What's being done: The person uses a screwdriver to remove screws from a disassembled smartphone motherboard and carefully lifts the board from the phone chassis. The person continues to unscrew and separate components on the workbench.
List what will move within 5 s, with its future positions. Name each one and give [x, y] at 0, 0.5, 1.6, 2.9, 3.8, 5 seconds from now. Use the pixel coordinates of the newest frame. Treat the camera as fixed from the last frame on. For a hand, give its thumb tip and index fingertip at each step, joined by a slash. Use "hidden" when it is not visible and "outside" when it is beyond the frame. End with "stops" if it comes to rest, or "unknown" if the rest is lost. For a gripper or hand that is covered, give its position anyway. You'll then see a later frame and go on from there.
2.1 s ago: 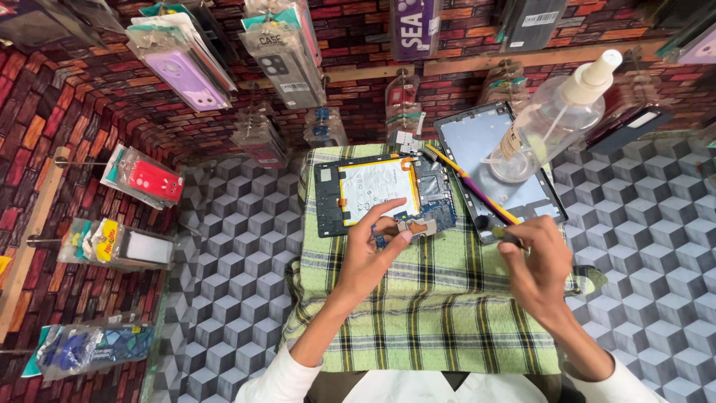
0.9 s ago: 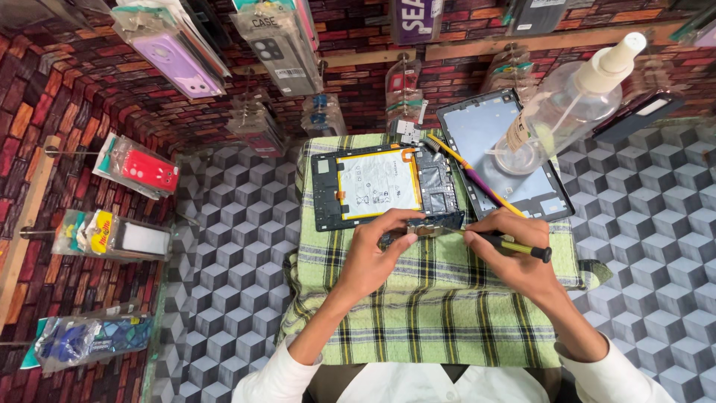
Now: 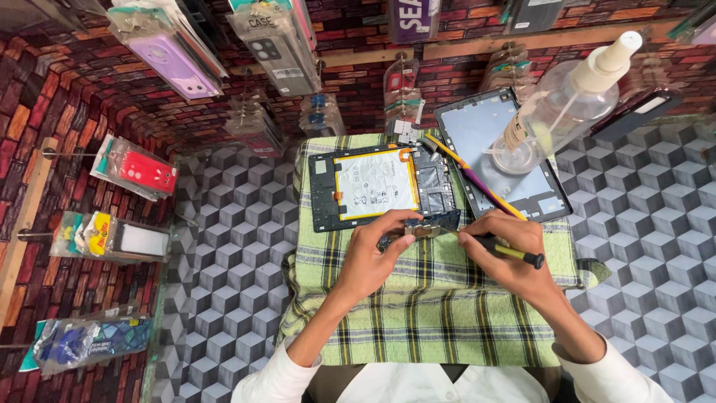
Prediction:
green and black screwdriver: [494, 246] [488, 251] [482, 258] [470, 238] [472, 237] [464, 236]
right hand: [463, 240]/[468, 236] [458, 244]/[460, 236] [462, 256]/[457, 238] [447, 226]/[459, 238] [449, 224]/[459, 236] [441, 226]/[452, 237]

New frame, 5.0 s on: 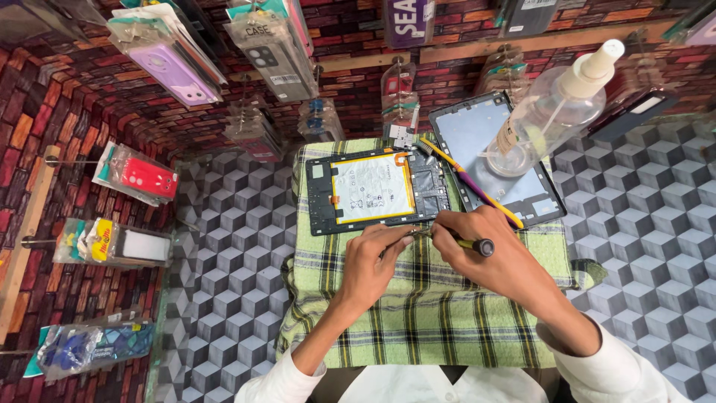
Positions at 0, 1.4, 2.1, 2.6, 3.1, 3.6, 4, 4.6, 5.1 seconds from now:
green and black screwdriver: [461, 241] [479, 275] [480, 280] [479, 285] [465, 281] [468, 287] [480, 285] [489, 277] [476, 281]
left hand: [406, 240]/[411, 225] [416, 246]/[424, 227] [421, 248]/[425, 221] [417, 250]/[426, 226] [407, 255]/[427, 226] [409, 255]/[429, 225] [409, 253]/[428, 226] [420, 250]/[427, 229] [421, 249]/[426, 229]
right hand: [438, 231]/[449, 242] [463, 269]/[457, 256] [462, 268]/[459, 258] [464, 274]/[458, 261] [455, 274]/[451, 264] [454, 272]/[451, 263] [453, 271]/[464, 265] [471, 271]/[469, 259] [467, 275]/[459, 261]

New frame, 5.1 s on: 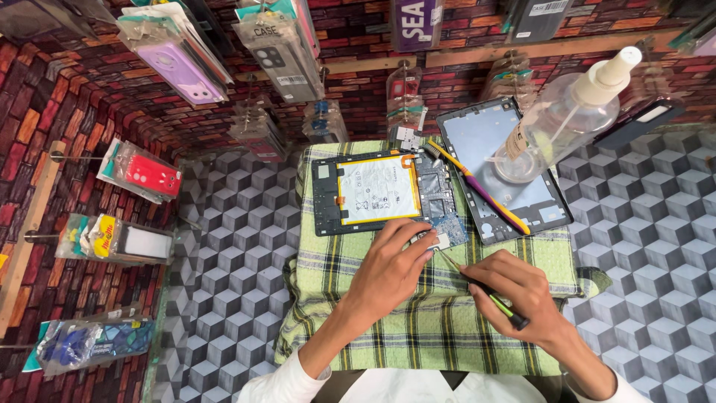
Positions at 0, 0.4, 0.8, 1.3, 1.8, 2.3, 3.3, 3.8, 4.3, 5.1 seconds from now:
green and black screwdriver: [483, 289] [478, 289] [476, 288] [464, 290] [463, 292] stops
left hand: [428, 255]/[433, 236] [428, 256]/[433, 236] [428, 256]/[433, 233] [428, 258]/[436, 234] [428, 256]/[435, 235] [428, 256]/[435, 236] [429, 255]/[435, 231] [417, 259]/[414, 229] stops
right hand: [474, 282]/[466, 268] [468, 286]/[461, 269] [466, 284]/[459, 266] [457, 295]/[450, 273] [457, 292]/[450, 272] [454, 289]/[448, 272] [457, 291]/[452, 273] [456, 287]/[451, 272] [453, 289]/[448, 270] [449, 292]/[447, 270]

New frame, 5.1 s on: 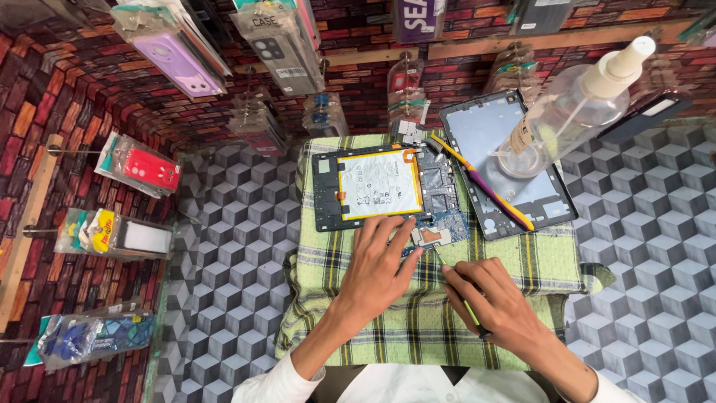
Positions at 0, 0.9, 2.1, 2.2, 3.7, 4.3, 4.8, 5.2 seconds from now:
green and black screwdriver: [461, 293] [464, 294] [467, 291] [468, 291] [481, 296] stops
right hand: [449, 290]/[447, 268] [459, 286]/[454, 264] [468, 284]/[463, 271] stops

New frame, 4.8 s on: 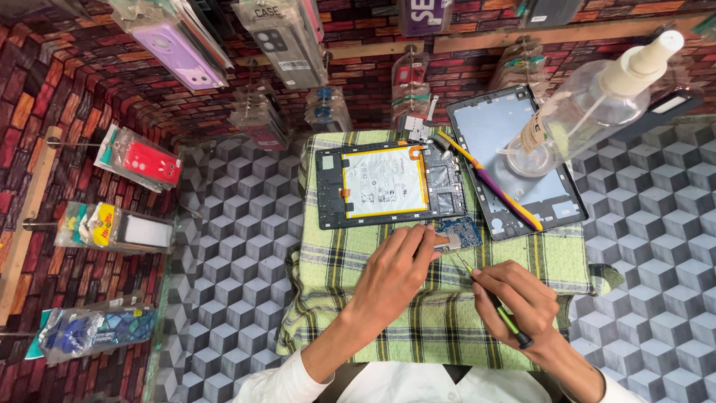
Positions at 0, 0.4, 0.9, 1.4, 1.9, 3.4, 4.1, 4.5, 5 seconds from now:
green and black screwdriver: [493, 301] [492, 299] [493, 294] [489, 297] [486, 299] [494, 285] [511, 282] [507, 287] [490, 286]
right hand: [479, 278]/[477, 271] [476, 281]/[476, 272] [477, 277]/[472, 266] [472, 283]/[468, 270] [471, 282]/[467, 267] [482, 269]/[481, 260] [490, 268]/[480, 256] [484, 270]/[477, 255] [472, 268]/[471, 255]

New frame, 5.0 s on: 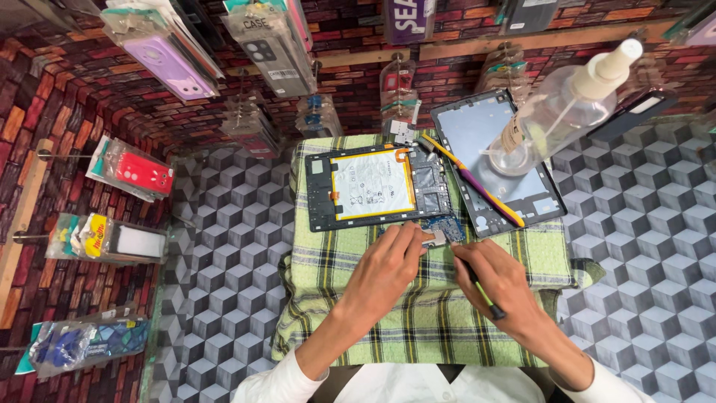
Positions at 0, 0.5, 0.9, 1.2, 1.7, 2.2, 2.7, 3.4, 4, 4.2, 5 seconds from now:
green and black screwdriver: [477, 281] [493, 281] [495, 282] [497, 283] [491, 284] [491, 277] [493, 278] [492, 268] [494, 268] [497, 266] [514, 258]
left hand: [419, 253]/[415, 231] [418, 250]/[414, 228] [422, 251]/[414, 226] [423, 251]/[418, 226] [425, 254]/[420, 225] [423, 254]/[420, 225] [423, 254]/[421, 227] [422, 254]/[420, 228] [427, 258]/[420, 229] [425, 256]/[420, 229] [406, 237]/[411, 224]
right hand: [459, 264]/[457, 252] [473, 264]/[466, 254] [475, 264]/[467, 254] [477, 263]/[467, 252] [469, 268]/[462, 256] [474, 261]/[465, 248] [473, 262]/[465, 249] [470, 251]/[460, 247] [474, 254]/[469, 242] [477, 253]/[471, 242] [491, 246]/[485, 221]

